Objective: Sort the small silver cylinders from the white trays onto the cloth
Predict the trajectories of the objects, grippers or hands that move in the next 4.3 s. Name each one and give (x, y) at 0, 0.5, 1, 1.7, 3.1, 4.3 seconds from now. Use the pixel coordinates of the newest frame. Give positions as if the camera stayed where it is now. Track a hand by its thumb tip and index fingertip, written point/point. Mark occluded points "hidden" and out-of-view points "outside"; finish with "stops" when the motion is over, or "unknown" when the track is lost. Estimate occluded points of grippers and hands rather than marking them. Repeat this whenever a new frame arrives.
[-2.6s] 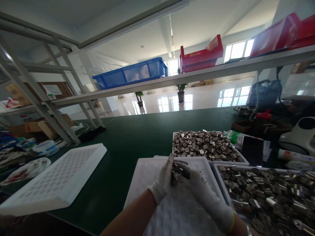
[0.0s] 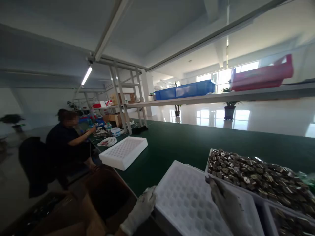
empty white dimpled tray: (192, 200) (127, 143) (118, 147) (123, 145) stops
handful of small metal parts: hidden hidden hidden (218, 179) (214, 182) (272, 174)
left hand: (157, 198)/(159, 191) (104, 160)/(103, 160) (115, 154)/(109, 152) (121, 158)/(119, 155) (133, 154)/(130, 149) (160, 169)/(159, 161)
right hand: (213, 181)/(207, 182) (223, 182)/(221, 185) (221, 184)/(220, 183) (218, 187)/(216, 182) (214, 189)/(209, 183) (283, 180)/(262, 180)

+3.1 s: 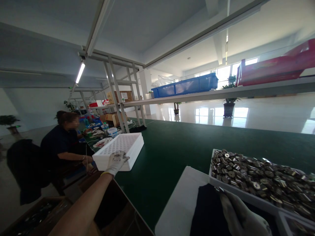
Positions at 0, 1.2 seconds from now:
handful of small metal parts: (221, 190) outside
left hand: (129, 156)/(126, 152) (159, 175)/(158, 165)
right hand: (222, 199)/(215, 191) outside/(298, 202)

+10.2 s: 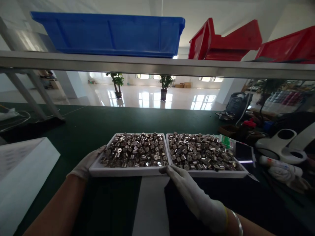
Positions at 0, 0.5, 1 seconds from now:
white tray of silver cylinders: (133, 154) (134, 158) (136, 163)
right hand: (168, 178)/(164, 171) (222, 192)/(194, 176) outside

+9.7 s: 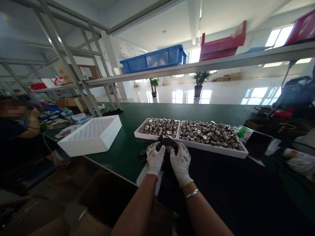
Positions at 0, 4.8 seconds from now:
bunch of flat black pieces: (166, 146) (157, 156)
right hand: (173, 149)/(176, 143) (103, 148)/(102, 147)

